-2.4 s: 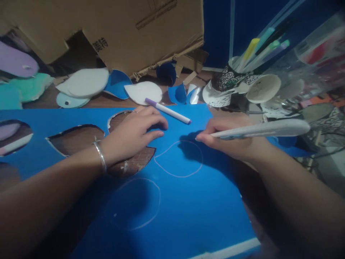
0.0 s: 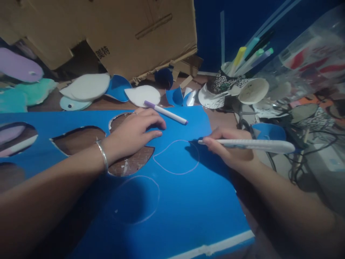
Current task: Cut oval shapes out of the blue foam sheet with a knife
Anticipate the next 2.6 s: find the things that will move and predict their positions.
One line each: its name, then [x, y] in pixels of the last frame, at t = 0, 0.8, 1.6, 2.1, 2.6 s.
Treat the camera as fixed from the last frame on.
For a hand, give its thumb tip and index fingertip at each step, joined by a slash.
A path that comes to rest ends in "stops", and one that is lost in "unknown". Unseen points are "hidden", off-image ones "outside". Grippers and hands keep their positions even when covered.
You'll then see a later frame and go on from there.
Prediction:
white craft knife: [245, 145] [244, 156] [185, 202] [185, 199] [184, 199]
right hand: [203, 140]/[209, 146] [205, 150]/[204, 142] [167, 178]/[152, 176] stops

